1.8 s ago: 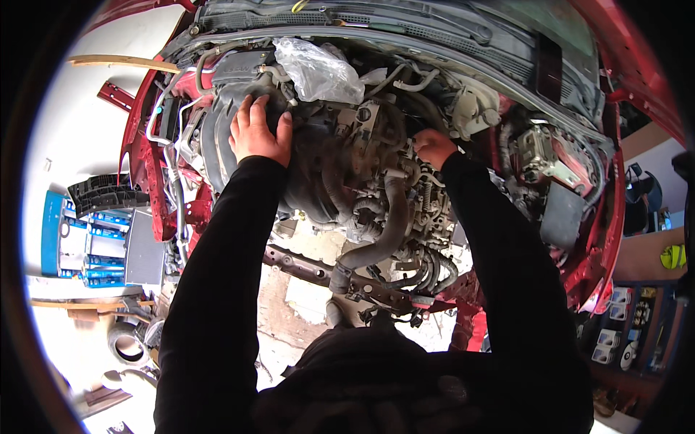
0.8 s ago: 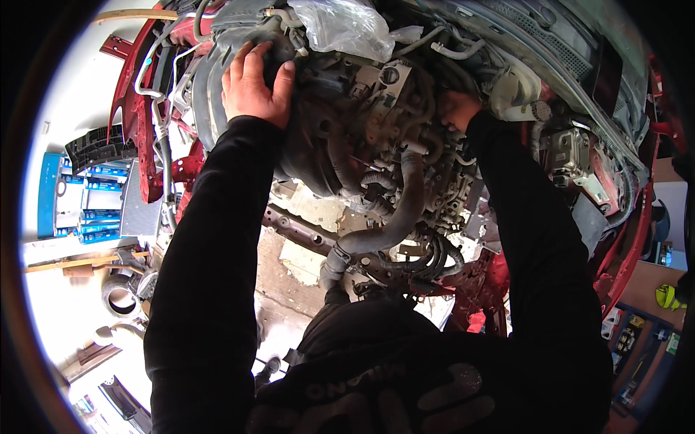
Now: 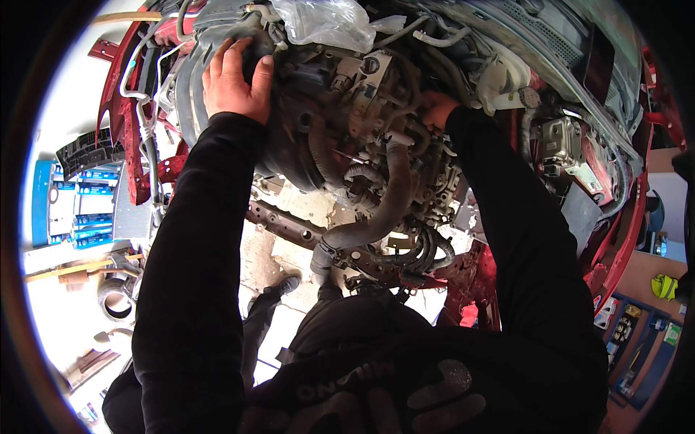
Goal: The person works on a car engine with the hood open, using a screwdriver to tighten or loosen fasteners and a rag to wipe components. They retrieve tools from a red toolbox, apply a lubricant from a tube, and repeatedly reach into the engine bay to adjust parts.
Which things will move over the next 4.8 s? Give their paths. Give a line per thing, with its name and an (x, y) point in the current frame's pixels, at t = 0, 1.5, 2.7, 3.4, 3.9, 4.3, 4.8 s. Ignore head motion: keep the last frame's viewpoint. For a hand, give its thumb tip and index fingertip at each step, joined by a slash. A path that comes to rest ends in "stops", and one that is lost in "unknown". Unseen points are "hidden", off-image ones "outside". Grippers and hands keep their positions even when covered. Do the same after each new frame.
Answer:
right hand: (422, 119)/(413, 105) (431, 129)/(414, 109) (432, 127)/(413, 105) (424, 89)/(415, 110) (422, 85)/(412, 105) stops

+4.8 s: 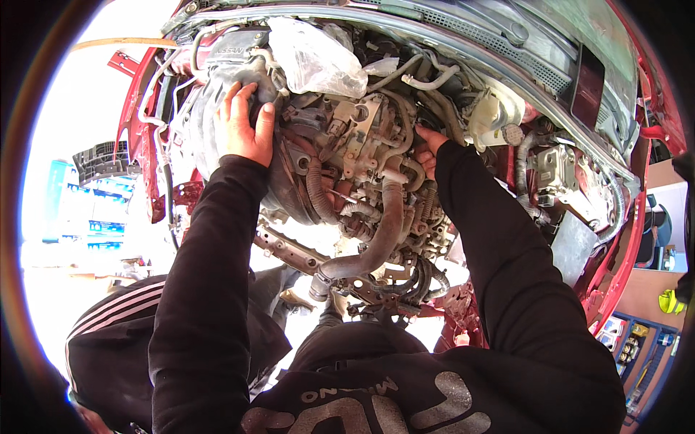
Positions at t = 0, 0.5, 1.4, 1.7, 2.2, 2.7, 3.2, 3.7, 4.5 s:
left hand: (269, 106)/(254, 85) (275, 104)/(258, 84) (265, 351)/(259, 337) (201, 369)/(216, 356) (257, 367)/(260, 357) (293, 416)/(282, 412) outside outside outside
right hand: (416, 125)/(414, 145) (421, 120)/(420, 140) (361, 279)/(352, 253) (291, 337)/(277, 313) (299, 342)/(289, 322) (275, 364)/(263, 355) (262, 424)/(252, 416) outside outside

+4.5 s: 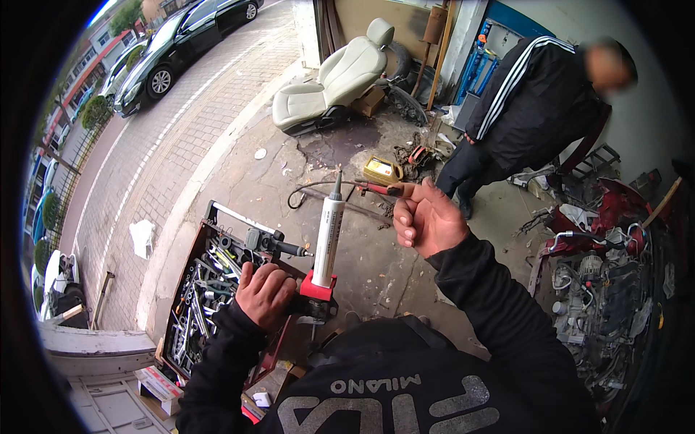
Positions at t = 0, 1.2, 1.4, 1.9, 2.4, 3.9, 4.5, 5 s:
sealant gun with white tube and red collar: (324, 260) (401, 269) (399, 270) (399, 272) (399, 282) (193, 290) stops
left hand: (287, 300)/(291, 282) (343, 291)/(359, 279) (343, 291)/(358, 279) (343, 292)/(357, 282) (342, 298)/(358, 288) (227, 318)/(204, 312) (231, 315)/(215, 310) (207, 327)/(204, 329)
right hand: (430, 180)/(394, 194) (494, 201)/(452, 197) (497, 199)/(452, 198) (499, 202)/(452, 202) (497, 207)/(456, 209) (410, 234)/(396, 248) (401, 237)/(392, 252) (381, 238)/(374, 254)

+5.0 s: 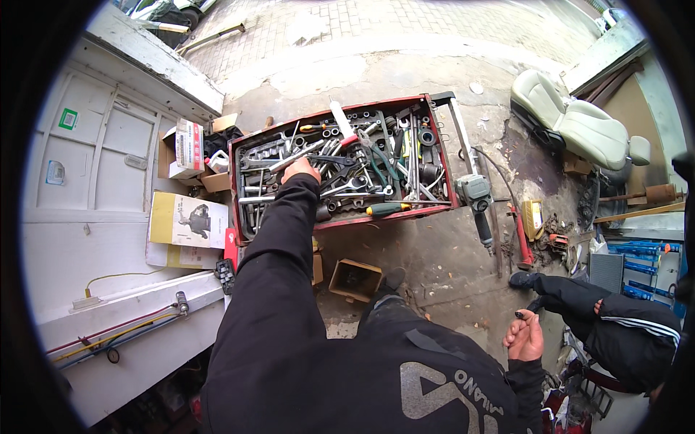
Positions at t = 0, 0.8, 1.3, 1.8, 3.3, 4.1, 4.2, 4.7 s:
small dark wire brush: hidden (266, 179) (268, 242) (422, 244) outside hidden hidden hidden
left hand: (312, 170)/(305, 166) (253, 176)/(249, 173) (230, 214)/(231, 208) (408, 194)/(411, 192) outside outside stops
right hand: (540, 315)/(522, 314) (533, 322)/(517, 319) (544, 307)/(523, 274) (571, 292)/(556, 263) outside outside outside outside

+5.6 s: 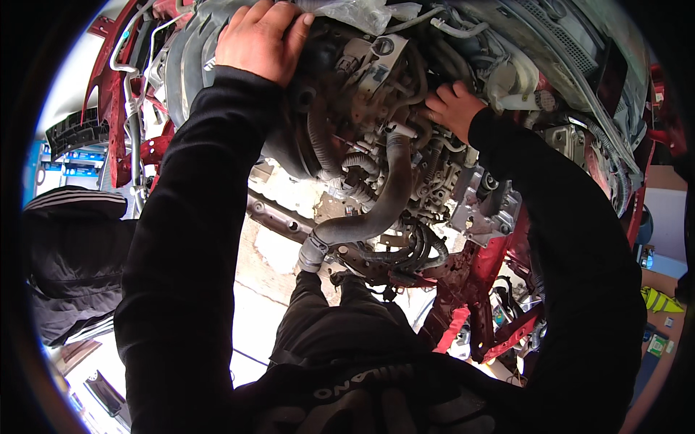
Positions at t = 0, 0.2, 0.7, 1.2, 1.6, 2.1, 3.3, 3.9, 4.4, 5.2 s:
right hand: (446, 117)/(423, 105) (445, 118)/(428, 107) (445, 124)/(436, 113) (447, 118)/(421, 102) (448, 127)/(421, 101) (440, 122)/(422, 97) (427, 84)/(427, 107) (410, 83)/(414, 109) (410, 76)/(413, 105) (405, 86)/(407, 104)

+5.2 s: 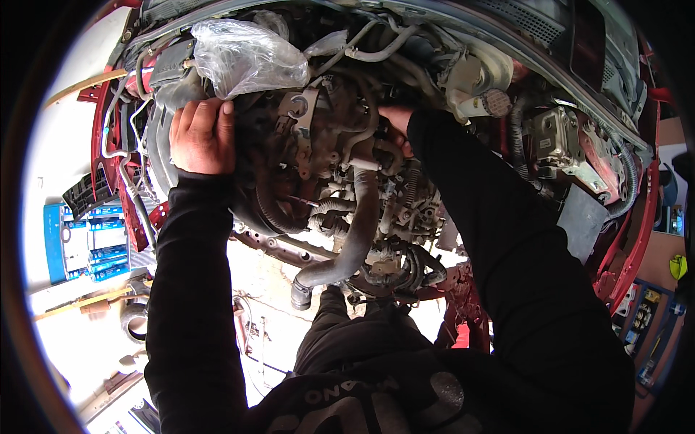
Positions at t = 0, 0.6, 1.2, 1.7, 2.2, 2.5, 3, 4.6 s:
right hand: (374, 108)/(379, 127) (374, 105)/(384, 128) (380, 103)/(389, 128) (383, 102)/(387, 123) (392, 114)/(384, 121) (402, 134)/(382, 117) (404, 139)/(383, 120) (406, 109)/(399, 131)

